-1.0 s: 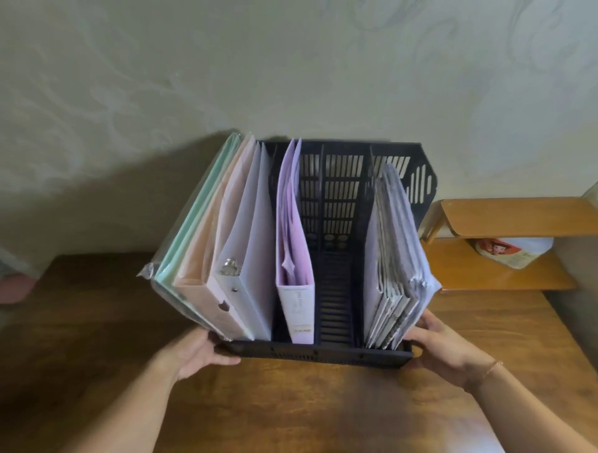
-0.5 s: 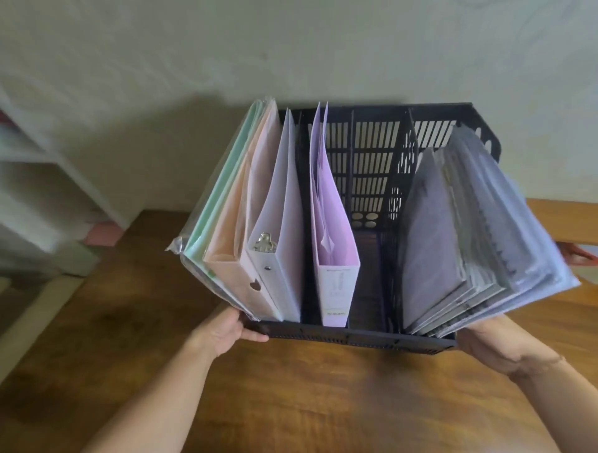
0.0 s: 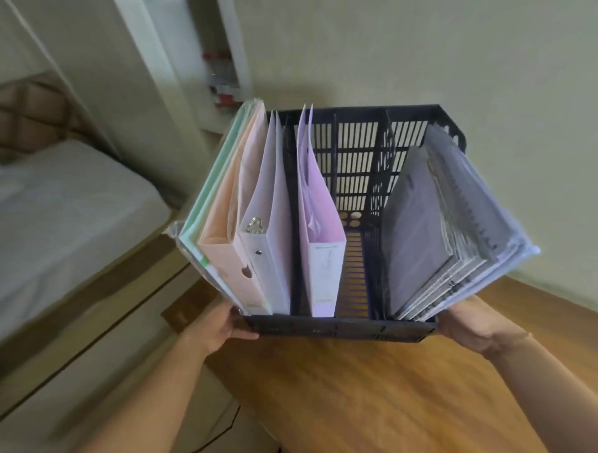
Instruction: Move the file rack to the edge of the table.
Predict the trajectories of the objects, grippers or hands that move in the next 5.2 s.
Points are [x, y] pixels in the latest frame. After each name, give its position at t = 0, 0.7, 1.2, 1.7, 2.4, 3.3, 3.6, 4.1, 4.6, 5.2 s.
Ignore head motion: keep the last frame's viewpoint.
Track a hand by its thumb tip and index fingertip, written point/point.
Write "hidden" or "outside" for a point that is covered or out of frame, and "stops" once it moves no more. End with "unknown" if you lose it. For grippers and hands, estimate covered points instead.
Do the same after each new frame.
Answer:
black file rack with folders: [341, 229] [224, 228] [233, 241] [234, 241] [259, 224] [286, 207] [291, 205] [302, 199] [307, 198] [310, 198]
left hand: [250, 290]/[258, 289] [159, 299]/[167, 293] [163, 312]/[166, 303] [210, 330]/[169, 316] [214, 287]/[192, 279] [234, 261]/[220, 241] [237, 259]/[230, 245] [246, 249]/[240, 241] [241, 250]/[240, 242] [249, 246]/[244, 244]
right hand: [417, 292]/[406, 279] [284, 273]/[284, 255] [294, 284]/[290, 275] [279, 320]/[294, 278] [285, 301]/[301, 282] [287, 288]/[307, 270] [288, 287]/[309, 266] [298, 279]/[320, 265] [299, 281]/[321, 269] [295, 278]/[325, 265]

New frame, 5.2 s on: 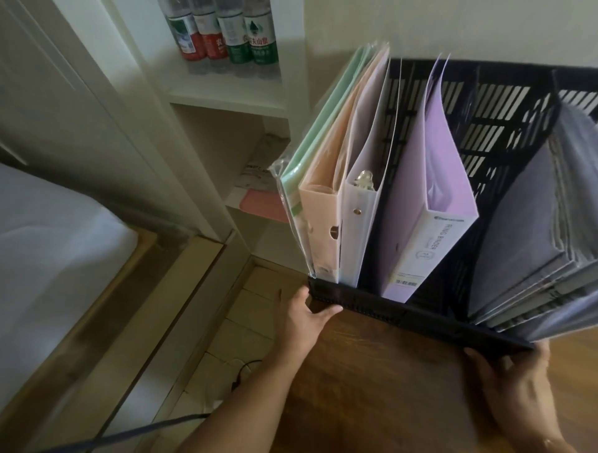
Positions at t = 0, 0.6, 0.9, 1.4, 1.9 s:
black file rack with folders: [444, 207] [442, 197] [435, 194] [441, 182] [438, 181]
left hand: [343, 306]/[320, 295] [345, 298]/[305, 264] [344, 295]/[308, 264] [350, 281]/[315, 250] [333, 280]/[329, 277]
right hand: [466, 358]/[518, 328] [479, 349]/[515, 322] [479, 347]/[519, 309] [484, 326]/[524, 291] [485, 330]/[491, 329]

